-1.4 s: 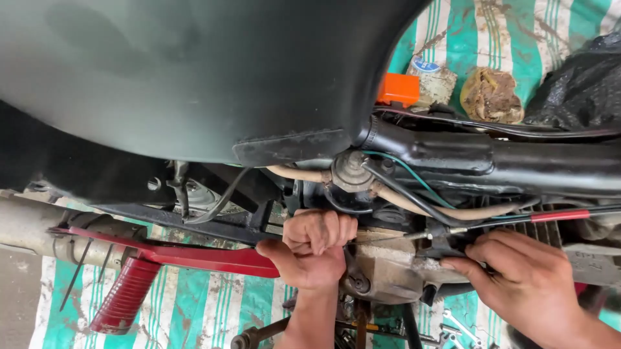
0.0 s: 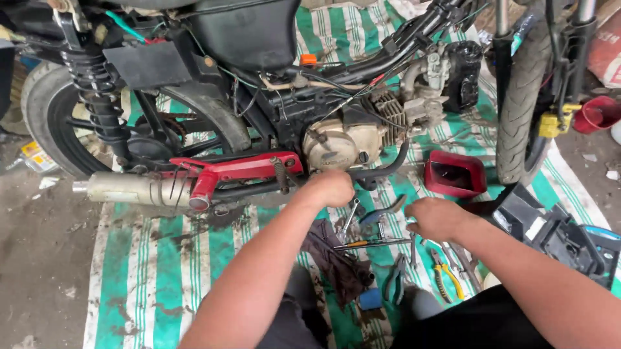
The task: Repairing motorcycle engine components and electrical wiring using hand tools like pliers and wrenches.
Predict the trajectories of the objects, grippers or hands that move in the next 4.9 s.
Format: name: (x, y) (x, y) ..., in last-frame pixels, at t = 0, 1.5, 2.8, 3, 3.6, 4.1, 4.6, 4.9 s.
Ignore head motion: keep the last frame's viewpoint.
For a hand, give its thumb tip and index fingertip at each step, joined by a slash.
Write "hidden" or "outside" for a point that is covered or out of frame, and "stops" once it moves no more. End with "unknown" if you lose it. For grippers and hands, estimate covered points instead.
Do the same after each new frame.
clutch cable with red sleeve: (351, 99) (347, 99) (351, 103) (350, 97) (349, 95) (352, 92) (353, 90) (351, 86)
small metal clutch arm: hidden (318, 141) (322, 142) (317, 140) (317, 139) (319, 140) (319, 144) (310, 115)
left hand: (350, 193)/(346, 200) (313, 144)/(312, 133) (319, 130)/(320, 130) (304, 128)/(312, 128) (310, 142)/(311, 122) (311, 134)/(308, 130) (310, 143)/(308, 136) (295, 108)/(302, 107)
right hand: (411, 226)/(411, 221) (315, 150)/(317, 138) (330, 129)/(328, 130) (334, 121)/(329, 116) (329, 113)/(327, 118) (327, 120)/(323, 118) (325, 114)/(325, 114) (330, 112)/(325, 111)

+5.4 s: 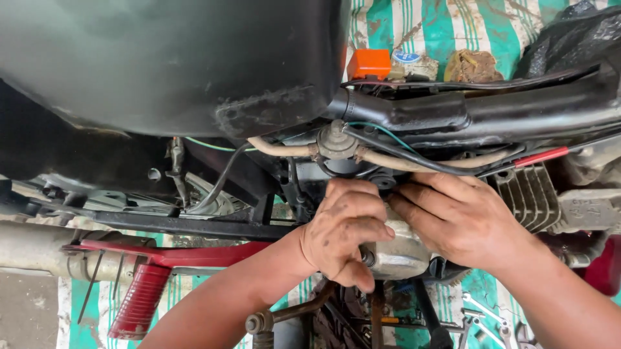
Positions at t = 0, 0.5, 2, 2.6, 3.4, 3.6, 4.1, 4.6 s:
small metal clutch arm: (366, 255) (370, 256) (376, 276) (363, 244) stops
left hand: (364, 290)/(392, 230) (365, 317)/(391, 238) (290, 252)/(344, 265) (288, 214)/(335, 231) (292, 208)/(333, 225) (283, 227)/(326, 229) (281, 221)/(326, 229) (308, 202)/(339, 221)
right hand: (405, 211)/(394, 202) (412, 215)/(393, 207) (399, 210)/(403, 205) (416, 212)/(404, 198) (411, 216)/(403, 203) (411, 218)/(402, 203) (422, 231)/(404, 229) (414, 235)/(409, 236)

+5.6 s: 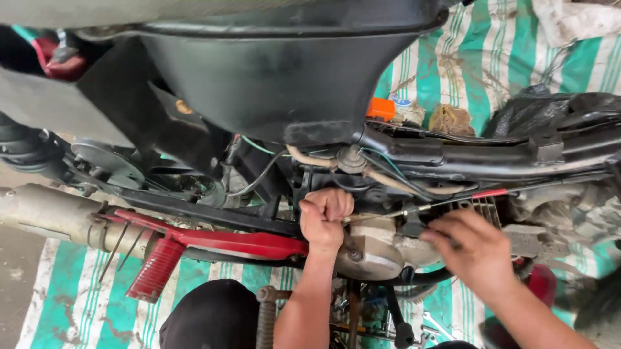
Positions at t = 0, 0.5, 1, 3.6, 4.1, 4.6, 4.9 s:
small metal clutch arm: (351, 246) (365, 236) (365, 235) (347, 231) (353, 237) stops
left hand: (303, 204)/(330, 220) (318, 202)/(331, 223) (317, 204)/(330, 224) (333, 227)/(334, 232) (336, 227)/(340, 235) (338, 230)/(342, 234) (341, 230)/(345, 232)

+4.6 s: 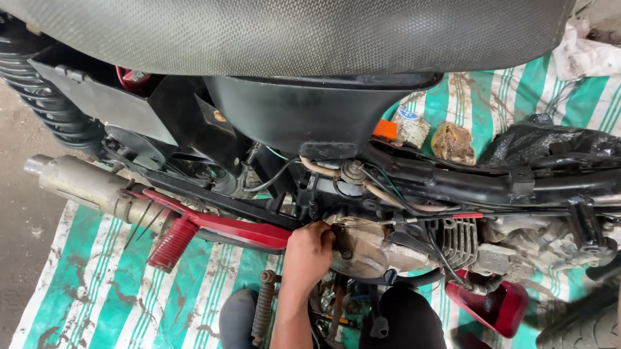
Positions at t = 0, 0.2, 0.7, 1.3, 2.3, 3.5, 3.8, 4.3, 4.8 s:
left hand: (327, 234)/(330, 237) (330, 234)/(334, 236) (331, 236)/(332, 239) (334, 236)/(335, 238) (330, 233)/(331, 234) outside unknown

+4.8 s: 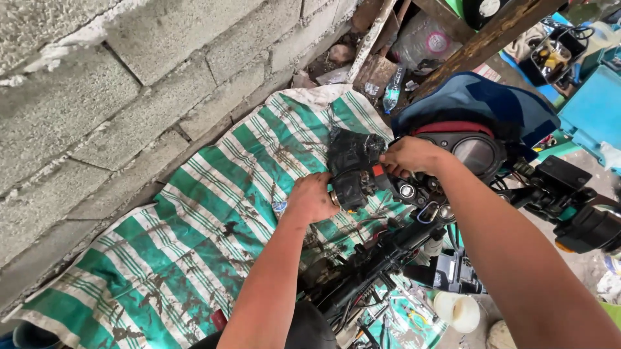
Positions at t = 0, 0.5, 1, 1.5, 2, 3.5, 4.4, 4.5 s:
black handlebar clutch lever: (332, 173) (327, 172) (337, 170) (341, 169) (336, 174) (351, 173) hidden hidden
left hand: (335, 206)/(330, 180) (337, 211)/(327, 173) (337, 210)/(330, 170) (334, 206)/(330, 172) (337, 205)/(328, 173) (333, 206)/(333, 177) outside outside
right hand: (380, 160)/(383, 165) (380, 161)/(382, 166) (378, 161)/(381, 167) (373, 157)/(375, 162) (375, 158)/(378, 164) (438, 219)/(433, 210) outside outside

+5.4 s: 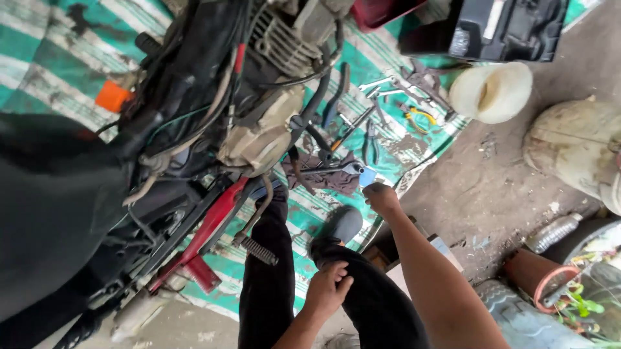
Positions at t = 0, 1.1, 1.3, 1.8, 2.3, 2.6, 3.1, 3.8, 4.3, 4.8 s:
left hand: (350, 277)/(346, 265) outside outside unknown
right hand: (366, 189)/(364, 194) (405, 301)/(398, 298) (454, 314)/(446, 314) outside outside outside outside outside outside (398, 317)/(399, 302)

